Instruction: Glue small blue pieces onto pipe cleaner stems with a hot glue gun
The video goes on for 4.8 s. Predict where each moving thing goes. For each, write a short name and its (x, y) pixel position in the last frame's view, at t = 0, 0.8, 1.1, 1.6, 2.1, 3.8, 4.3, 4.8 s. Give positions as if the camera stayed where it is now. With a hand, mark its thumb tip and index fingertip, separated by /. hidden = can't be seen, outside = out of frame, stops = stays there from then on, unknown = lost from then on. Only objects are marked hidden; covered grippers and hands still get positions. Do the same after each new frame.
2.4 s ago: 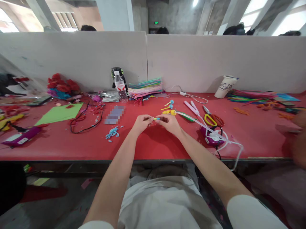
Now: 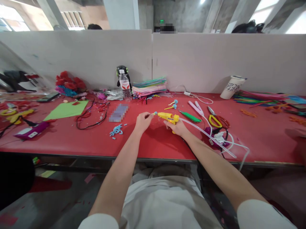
yellow pipe cleaner stem with blue head: (155, 113) (155, 114) (155, 113) (155, 113) (155, 113) (162, 102) (161, 103) (151, 101)
left hand: (154, 114)/(152, 119) (154, 114)/(152, 119) (154, 114)/(152, 119) (153, 115)/(152, 119) (153, 114)/(152, 119) (160, 103)/(160, 110) (159, 104)/(159, 110) (149, 102)/(150, 107)

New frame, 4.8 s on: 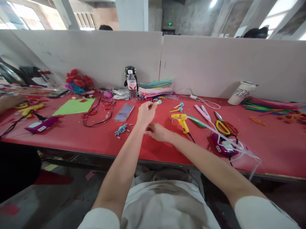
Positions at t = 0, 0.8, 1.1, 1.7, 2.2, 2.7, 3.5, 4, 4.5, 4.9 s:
yellow pipe cleaner stem with blue head: (158, 102) (162, 112) (164, 113) (165, 114) (165, 115) (166, 115) stops
left hand: (157, 104)/(157, 109) (160, 114)/(160, 119) (163, 115)/(161, 121) (164, 115)/(162, 121) (164, 116)/(162, 122) (164, 118)/(163, 123) (164, 119)/(162, 124) (163, 117)/(160, 122) (164, 118)/(160, 123) (165, 119)/(161, 124)
right hand: (149, 131)/(148, 131) (165, 119)/(164, 120) (165, 118)/(164, 121) (166, 119)/(166, 121) (171, 117)/(169, 118) stops

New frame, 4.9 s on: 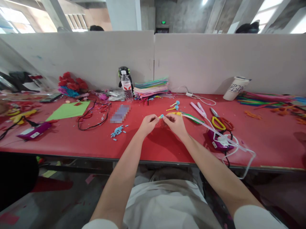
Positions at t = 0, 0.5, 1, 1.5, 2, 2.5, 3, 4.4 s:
yellow hot glue gun: (179, 114) (179, 114) (179, 114) (179, 114) (179, 114) (176, 118) (171, 117) (170, 118)
yellow pipe cleaner stem with blue head: (161, 116) (162, 117) (161, 117) (162, 117) (158, 114) (157, 114) stops
left hand: (160, 118)/(157, 123) (160, 119)/(157, 124) (160, 119)/(158, 124) (161, 119)/(158, 124) (156, 117)/(156, 121) stops
right hand: (164, 117)/(164, 120) (164, 117)/(164, 120) (163, 118)/(165, 121) (163, 119)/(164, 121) (168, 132)/(173, 136) (171, 124)/(175, 123) (166, 122)/(167, 123) (166, 123)/(168, 125)

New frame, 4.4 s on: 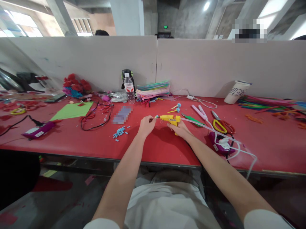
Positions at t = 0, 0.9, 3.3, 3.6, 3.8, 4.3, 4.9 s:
yellow hot glue gun: (172, 120) (178, 117) stops
yellow pipe cleaner stem with blue head: (156, 117) (156, 116) (158, 107) (157, 107) (157, 111) (160, 115) (162, 115)
left hand: (156, 119)/(154, 123) (156, 117)/(155, 122) (157, 111)/(157, 115) (156, 110)/(157, 114) (156, 113)/(157, 117) (159, 117)/(158, 122) (160, 117)/(160, 122)
right hand: (168, 125)/(170, 127) (174, 121)/(175, 120) unknown

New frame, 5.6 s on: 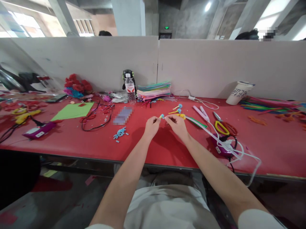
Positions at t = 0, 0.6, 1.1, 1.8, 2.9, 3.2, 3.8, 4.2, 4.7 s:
yellow hot glue gun: (182, 116) (182, 116) (182, 116) (182, 116) (182, 116) (182, 116) (182, 116) (182, 116) (174, 118)
yellow pipe cleaner stem with blue head: (162, 116) (162, 117) (163, 118) (162, 118) (157, 127) (157, 127) (157, 124) (157, 122) (153, 121)
left hand: (160, 118)/(160, 123) (160, 120)/(160, 124) (161, 120)/(160, 124) (161, 121)/(160, 125) (156, 128)/(153, 132) (156, 128)/(153, 132) (156, 126)/(153, 130) (155, 124)/(152, 128) (153, 123)/(150, 126)
right hand: (167, 118)/(165, 119) (167, 118)/(165, 119) (166, 118)/(166, 120) (167, 118)/(167, 120) (161, 127)/(159, 127) (160, 128)/(159, 127) (163, 125)/(161, 125) (180, 134)/(192, 140) (170, 124)/(169, 125)

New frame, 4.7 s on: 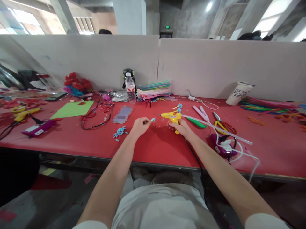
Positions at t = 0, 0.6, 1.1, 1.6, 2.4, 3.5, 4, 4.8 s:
yellow hot glue gun: (174, 118) (169, 123) (169, 123) (169, 122) (171, 122) (177, 121) stops
yellow pipe cleaner stem with blue head: (153, 120) (154, 120) (154, 120) (154, 120) (153, 119) (156, 114) (160, 111) (128, 107)
left hand: (152, 122)/(150, 125) (152, 122)/(150, 126) (153, 122)/(150, 126) (152, 122)/(150, 126) (151, 121)/(149, 125) (154, 116)/(152, 121) (157, 112)/(157, 117) (127, 109)/(127, 113)
right hand: (169, 124)/(169, 124) (164, 127)/(166, 130) (164, 127)/(165, 129) (164, 127)/(165, 129) (166, 125)/(165, 126) (157, 138)/(152, 137) (117, 138)/(114, 132) (126, 131)/(127, 130)

